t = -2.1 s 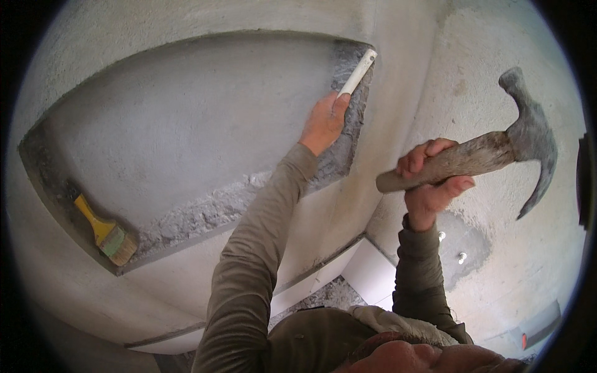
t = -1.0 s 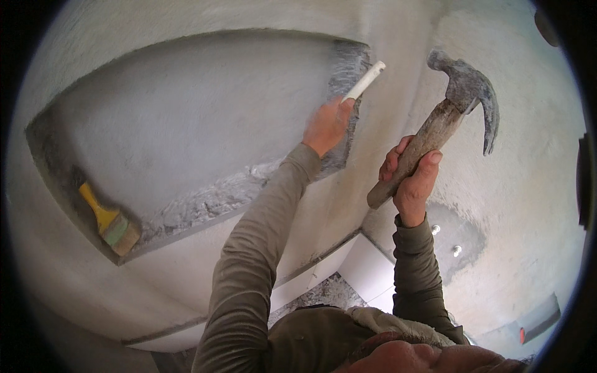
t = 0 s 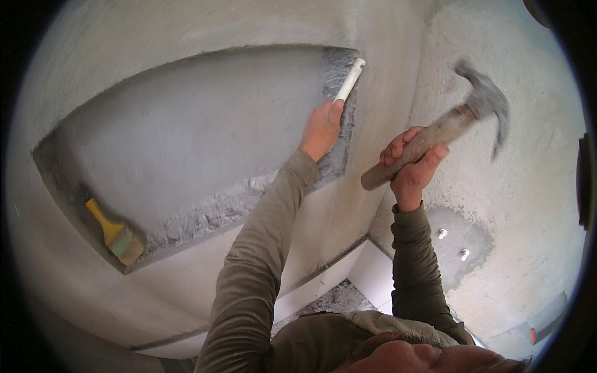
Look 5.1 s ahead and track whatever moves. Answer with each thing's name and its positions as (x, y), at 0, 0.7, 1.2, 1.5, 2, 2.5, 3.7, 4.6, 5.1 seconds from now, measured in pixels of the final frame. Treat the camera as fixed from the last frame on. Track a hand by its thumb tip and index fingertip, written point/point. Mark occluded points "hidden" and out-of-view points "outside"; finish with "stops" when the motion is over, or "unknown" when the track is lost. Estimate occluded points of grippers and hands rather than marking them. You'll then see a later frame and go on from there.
claw hammer with wooden handle: (446, 130) (362, 115) (425, 125) (435, 137) (385, 118) (363, 120) hidden hidden hidden
white-handled chisel scraper: (346, 88) (328, 92) (342, 88) (341, 87) (342, 87) (329, 93) (328, 166) (315, 161) (331, 160)
left hand: (340, 101)/(336, 118) (324, 101)/(324, 119) (333, 100)/(330, 118) (331, 99)/(332, 118) (333, 99)/(332, 118) (324, 99)/(325, 118) (316, 177)/(305, 173) (304, 172)/(295, 168) (318, 172)/(312, 166)
right hand: (436, 141)/(400, 136) (374, 123)/(362, 146) (426, 153)/(384, 146) (401, 144)/(380, 144) (378, 130)/(363, 143) (368, 123)/(357, 138) (369, 359)/(373, 364) (361, 346)/(362, 354) (364, 338)/(364, 347)

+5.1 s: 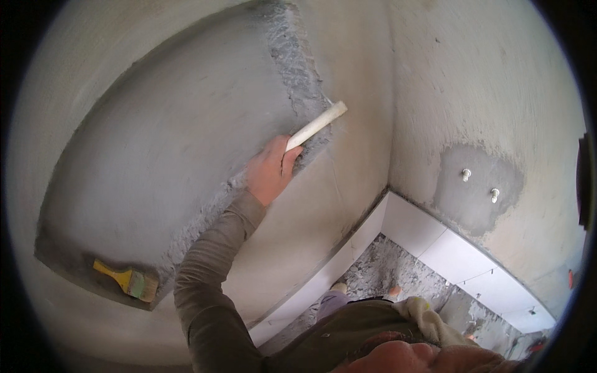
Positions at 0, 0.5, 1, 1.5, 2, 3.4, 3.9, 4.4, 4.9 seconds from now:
claw hammer with wooden handle: hidden (425, 222) (417, 197) (445, 179) (411, 143) (413, 131) (408, 143) (407, 152) (407, 146)
white-handled chisel scraper: (310, 130) (305, 109) (304, 102) (301, 100) (302, 99) (307, 101) (302, 98) stops
left hand: (297, 148)/(290, 143) (296, 129)/(288, 135) (295, 122)/(291, 129) (291, 119)/(296, 130) (291, 117)/(294, 131) (299, 124)/(293, 127) (291, 116)/(291, 125) stops
right hand: (405, 299)/(407, 308) (429, 234)/(419, 244) (416, 241)/(393, 222) (407, 219)/(385, 182) (357, 174)/(353, 168) (406, 167)/(377, 170) (397, 191)/(371, 182) (391, 206)/(368, 186) (362, 175)/(359, 165)

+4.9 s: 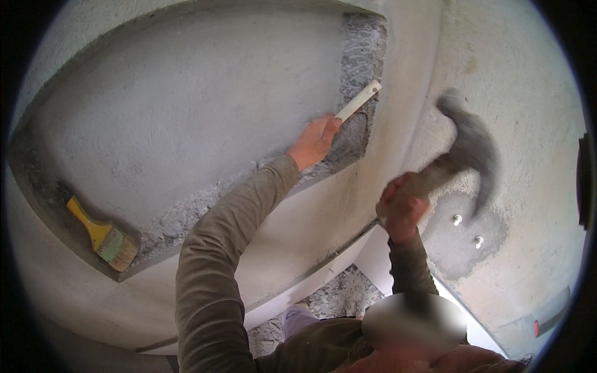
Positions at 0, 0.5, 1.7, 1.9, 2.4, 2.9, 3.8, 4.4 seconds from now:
claw hammer with wooden handle: (440, 171) (447, 171) (454, 193) (430, 177) (389, 146) (392, 152) (453, 162) (449, 169)
right hand: (403, 186)/(391, 181) (434, 199)/(405, 186) (436, 226)/(407, 199) (402, 187)/(385, 181) (388, 171)/(376, 175) (391, 173)/(378, 180) (437, 198)/(411, 191) (428, 193)/(398, 184)

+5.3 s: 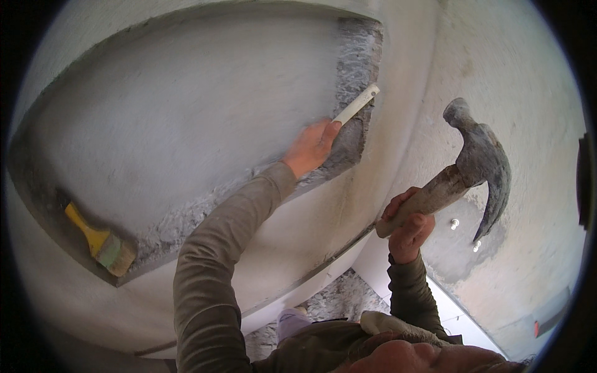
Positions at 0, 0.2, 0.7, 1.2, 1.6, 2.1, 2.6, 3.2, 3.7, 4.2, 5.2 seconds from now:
claw hammer with wooden handle: (444, 186) (446, 190) (388, 144) (407, 150) (453, 183) (444, 183) (383, 142) (440, 176) (393, 141) (430, 149) (421, 151)
right hand: (424, 215)/(399, 200) (424, 219)/(401, 200) (391, 168)/(384, 178) (403, 174)/(390, 180) (439, 210)/(415, 196) (426, 217)/(405, 200) (377, 169)/(377, 177) (412, 205)/(397, 183) (393, 165)/(381, 178) (408, 174)/(393, 175) (409, 179)/(389, 180)

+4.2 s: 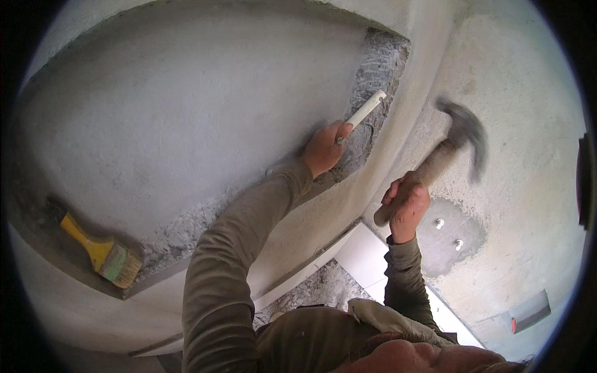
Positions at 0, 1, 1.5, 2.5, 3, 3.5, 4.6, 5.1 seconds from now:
claw hammer with wooden handle: (435, 163) (427, 163) (401, 155) (448, 175) (453, 187) (394, 150) (443, 194) (454, 205)
left hand: (345, 133)/(341, 138) (352, 133)/(344, 142) (348, 127)/(340, 135) (358, 131)/(350, 143) (357, 130)/(350, 145) (348, 128)/(343, 144) (356, 135)/(348, 149) (356, 132)/(350, 146)
right hand: (416, 184)/(398, 181) (416, 189)/(394, 186) (389, 170)/(378, 179) (431, 205)/(410, 192) (434, 219)/(413, 197) (390, 172)/(385, 182) (427, 223)/(407, 205) (433, 229)/(410, 203)

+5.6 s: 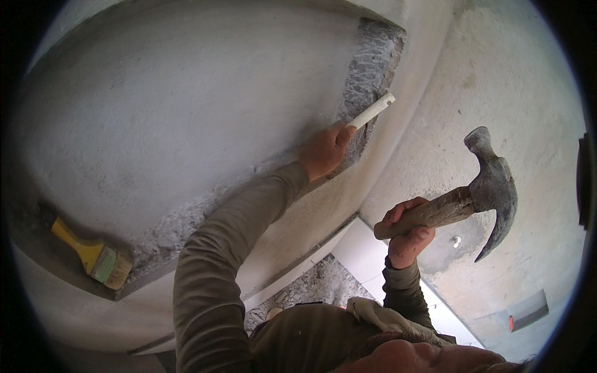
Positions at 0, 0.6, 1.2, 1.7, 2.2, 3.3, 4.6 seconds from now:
claw hammer with wooden handle: (451, 206) (412, 161) (440, 193) (393, 154) (400, 161) (382, 152) (397, 163)
white-handled chisel scraper: (366, 116) (364, 115) (365, 114) (359, 115) (358, 113) (351, 112) (358, 113)
left hand: (353, 129)/(342, 143) (352, 128)/(341, 142) (352, 127)/(341, 141) (350, 126)/(339, 142) (344, 124)/(334, 138) (339, 122)/(330, 138) (342, 127)/(338, 141)
right hand: (427, 235)/(407, 201) (408, 183)/(391, 185) (401, 188)/(391, 184) (388, 176)/(381, 180) (396, 182)/(382, 186) (384, 171)/(372, 177) (380, 185)/(377, 188)

